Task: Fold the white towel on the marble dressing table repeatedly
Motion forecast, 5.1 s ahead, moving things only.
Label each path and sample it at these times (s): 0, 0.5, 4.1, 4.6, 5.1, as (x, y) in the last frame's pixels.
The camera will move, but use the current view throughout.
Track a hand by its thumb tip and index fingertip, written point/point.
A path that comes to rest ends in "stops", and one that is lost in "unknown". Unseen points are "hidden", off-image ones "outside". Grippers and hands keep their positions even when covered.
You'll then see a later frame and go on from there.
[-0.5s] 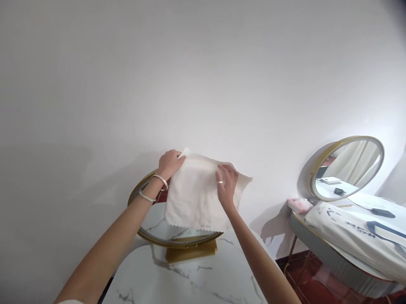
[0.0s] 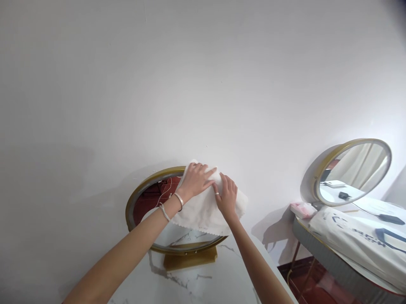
white towel with scalloped edges: (208, 204) (212, 211) (186, 204) (205, 262) (209, 196)
left hand: (215, 181)/(217, 169) (225, 188)/(234, 189) (171, 202)/(168, 191) (190, 262)/(188, 250) (201, 194)/(198, 182)
right hand: (216, 184)/(220, 173) (234, 207)/(238, 197) unknown

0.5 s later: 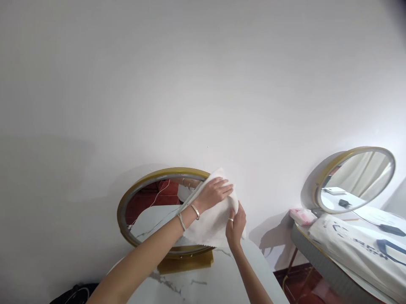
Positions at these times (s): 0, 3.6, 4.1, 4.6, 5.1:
white towel with scalloped edges: (211, 215) (183, 208) (200, 268) (208, 199) (211, 272)
left hand: (225, 191)/(235, 193) (168, 204)/(165, 192) (185, 267)/(183, 254) (199, 197)/(197, 185) (194, 269)/(200, 252)

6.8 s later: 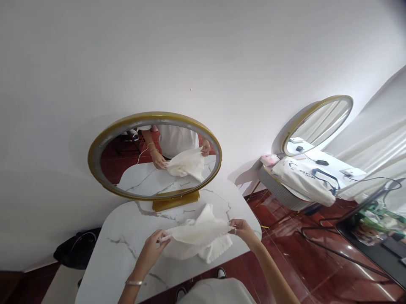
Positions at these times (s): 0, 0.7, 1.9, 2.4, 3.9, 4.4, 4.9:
white towel with scalloped edges: (200, 235) (202, 232) (233, 238) (227, 227) (222, 206) (226, 213) (222, 204)
left hand: (169, 237)/(167, 240) (165, 231)/(162, 235) (198, 207)/(203, 211) (202, 208)/(201, 199) (218, 205)/(215, 194) (220, 227)/(216, 213) (215, 206)/(213, 196)
right hand: (226, 231)/(231, 231) (232, 209)/(234, 208) (250, 193)/(254, 192) (235, 189)/(236, 184) (223, 199)/(221, 189) (237, 218)/(238, 205) (226, 198)/(227, 189)

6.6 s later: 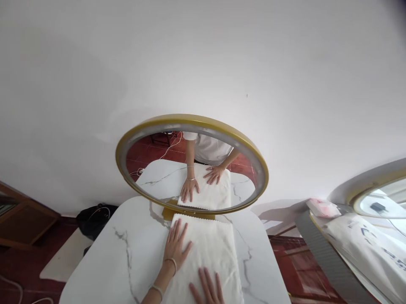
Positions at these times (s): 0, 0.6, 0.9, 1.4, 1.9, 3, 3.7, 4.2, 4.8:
white towel with scalloped edges: (204, 258) (199, 259) (190, 259) (158, 259) (164, 262) (140, 240) (130, 252) (113, 271) (176, 253)
left hand: (188, 240)/(187, 224) (189, 238)/(196, 226) (182, 239)/(187, 226) (159, 257)/(161, 240) (152, 281)/(153, 257) (141, 209)/(141, 201) (127, 236)/(126, 222) (98, 287)/(86, 273) (157, 239)/(155, 237)
right hand: (192, 299)/(190, 285) outside/(185, 278) outside/(177, 279) (166, 259)/(172, 242) (178, 250)/(186, 232) (154, 212)/(157, 204) (142, 236)/(146, 220) outside/(106, 282) unknown

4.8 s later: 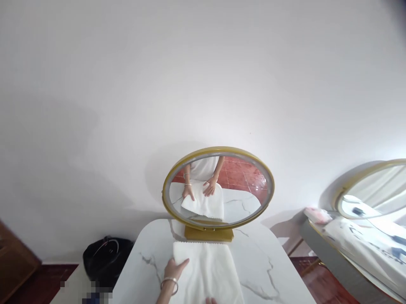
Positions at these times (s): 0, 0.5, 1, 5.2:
white towel with scalloped edges: (206, 272) (218, 218) (216, 181) (245, 176)
left hand: (186, 258)/(182, 258) (223, 184)/(215, 194) (208, 147)/(211, 142) (240, 186)/(239, 173)

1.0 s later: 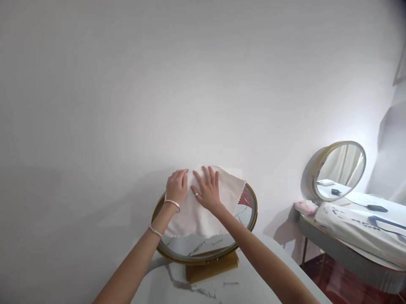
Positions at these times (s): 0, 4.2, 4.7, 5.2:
white towel with scalloped edges: (200, 205) (226, 192) (246, 222) (245, 232)
left hand: (186, 176)/(188, 170) (225, 203)/(220, 191) (260, 226)/(259, 213) (258, 242)/(257, 228)

